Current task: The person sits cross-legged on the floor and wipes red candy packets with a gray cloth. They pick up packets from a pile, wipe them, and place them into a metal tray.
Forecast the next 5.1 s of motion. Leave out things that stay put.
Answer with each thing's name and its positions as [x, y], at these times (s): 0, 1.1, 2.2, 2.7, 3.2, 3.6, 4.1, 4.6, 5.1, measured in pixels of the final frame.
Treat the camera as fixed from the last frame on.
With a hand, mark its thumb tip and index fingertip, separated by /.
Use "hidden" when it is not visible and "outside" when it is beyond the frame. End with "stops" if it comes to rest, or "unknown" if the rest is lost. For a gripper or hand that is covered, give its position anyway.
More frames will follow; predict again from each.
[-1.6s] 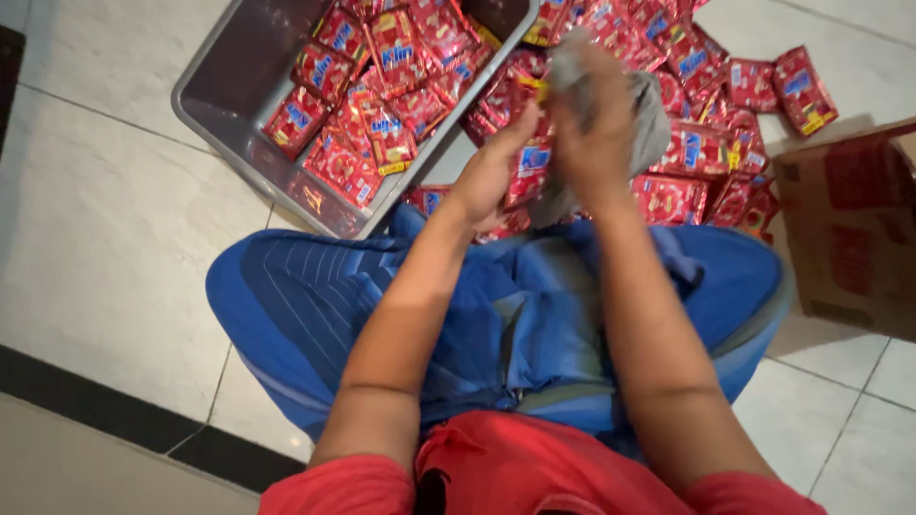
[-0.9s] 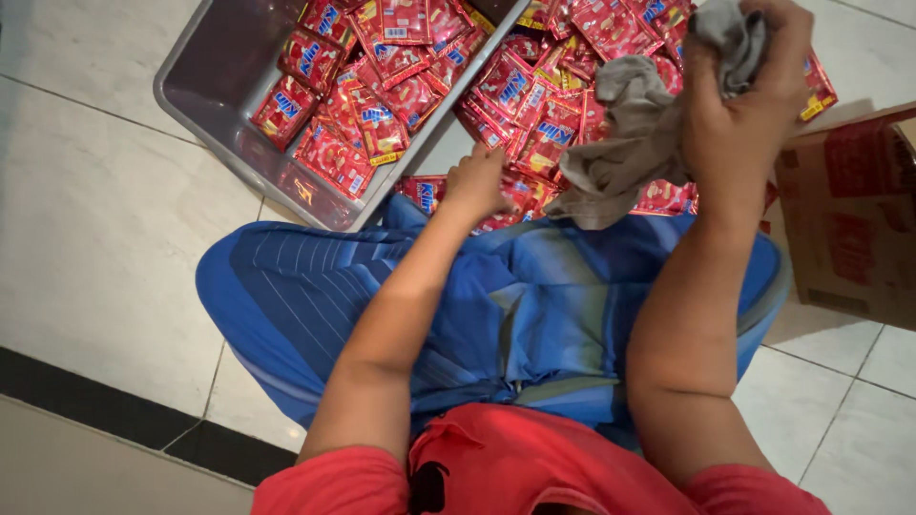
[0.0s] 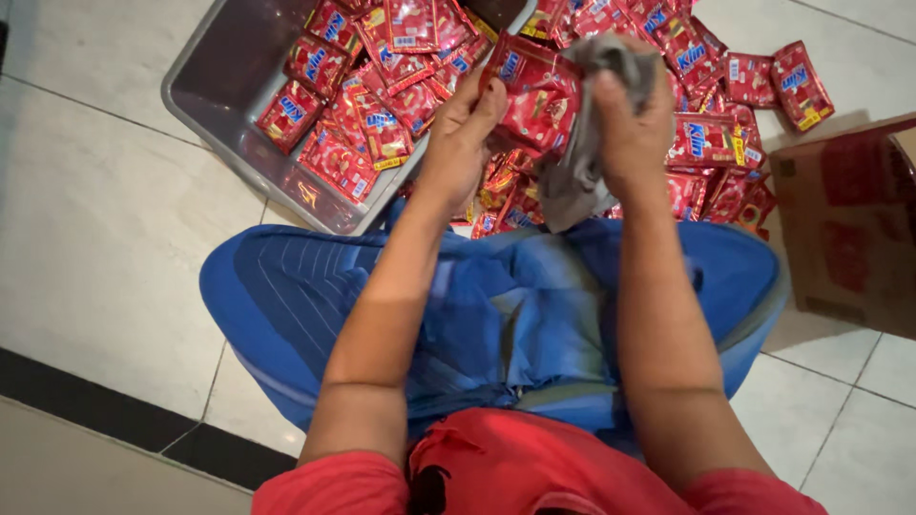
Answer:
gray cloth: [587, 129] [625, 124] [640, 116] [602, 138] [601, 123] [600, 144] [633, 123] [633, 128] [604, 116]
red Klin packet: [534, 94] [546, 129] [507, 99] [493, 35] [532, 64] [472, 79] [472, 55] [464, 42] [464, 42]
left hand: [496, 92]/[510, 76] [530, 116]/[545, 106] [498, 117]/[493, 128] [473, 78]/[463, 68] [511, 91]/[500, 53] [437, 84]/[501, 58] [460, 58]/[418, 12] [546, 118]/[532, 72] [553, 117]/[546, 85]
right hand: [585, 87]/[607, 37] [707, 49]/[722, 32] [740, 45]/[748, 37] [503, 161]/[497, 114] [563, 126]/[576, 56] [494, 176]/[480, 135] [711, 79]/[723, 44] [706, 73]/[704, 57] [619, 73]/[635, 29]

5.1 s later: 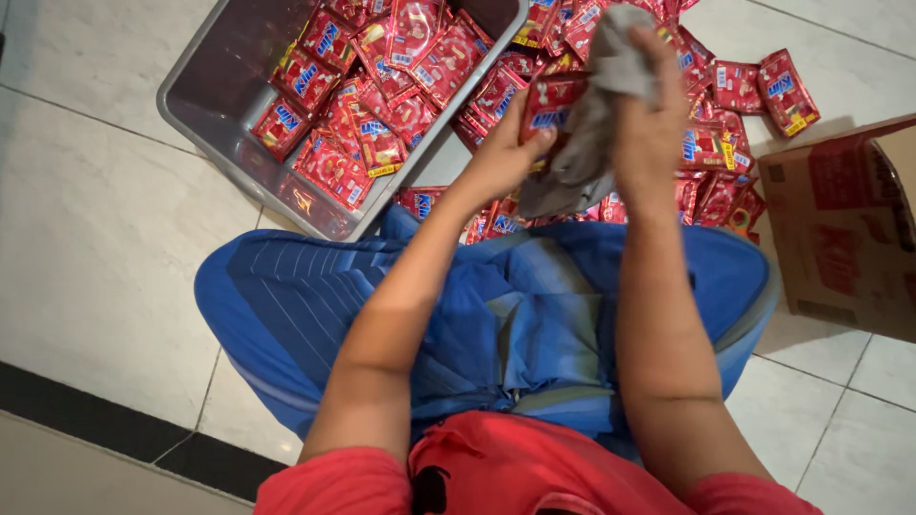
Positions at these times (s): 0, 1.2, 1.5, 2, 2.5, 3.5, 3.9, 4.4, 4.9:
gray cloth: [594, 122] [585, 145] [609, 139] [624, 128] [610, 129] [582, 115] [561, 176] [614, 126] [571, 117]
red Klin packet: [550, 112] [448, 104] [420, 42] [444, 48] stops
red Klin packet: hidden hidden hidden [516, 181] [521, 84] [507, 136] [394, 18] [402, 11] [402, 11]
red Klin packet: hidden hidden hidden hidden hidden hidden [486, 107] [494, 101] [535, 69]
left hand: [545, 122]/[538, 91] [406, 72]/[421, 68] [431, 33]/[388, 5] [514, 194]/[515, 171] [516, 97]/[505, 94] [474, 89]/[488, 80] [392, 26]/[380, 7] [507, 133]/[491, 102] [530, 123]/[506, 83]
right hand: [607, 79]/[623, 37] [498, 200]/[483, 166] [672, 107]/[660, 62] [692, 89]/[698, 36] [670, 88]/[675, 35] [545, 145]/[533, 82] [596, 157]/[565, 153] [701, 104]/[684, 52] [573, 103]/[577, 70]

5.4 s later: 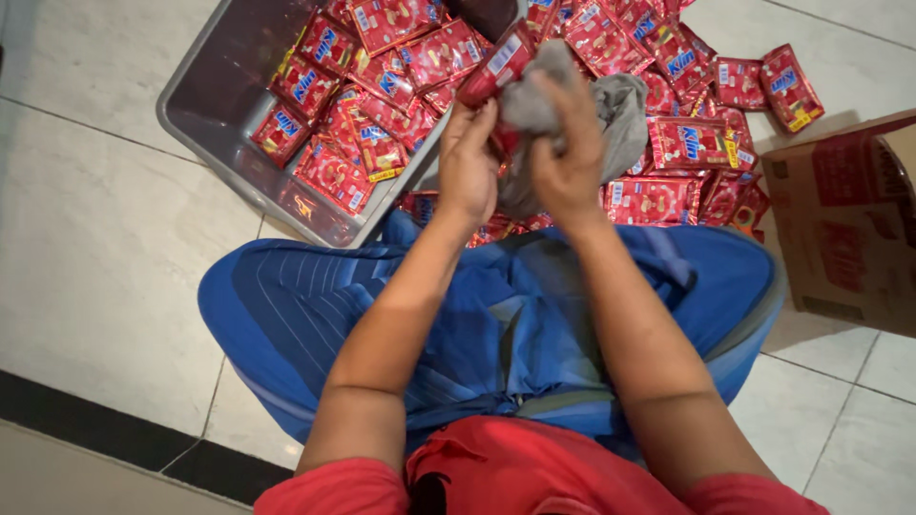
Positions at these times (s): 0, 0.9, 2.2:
gray cloth: [575, 126] [551, 168] [610, 132]
red Klin packet: [497, 72] [377, 46] [382, 49]
red Klin packet: hidden [499, 105] [511, 80]
left hand: [480, 103]/[491, 81] [363, 35]/[322, 16] [519, 88]/[508, 90]
right hand: [551, 131]/[552, 75] [570, 162]/[543, 142] [692, 94]/[674, 51]

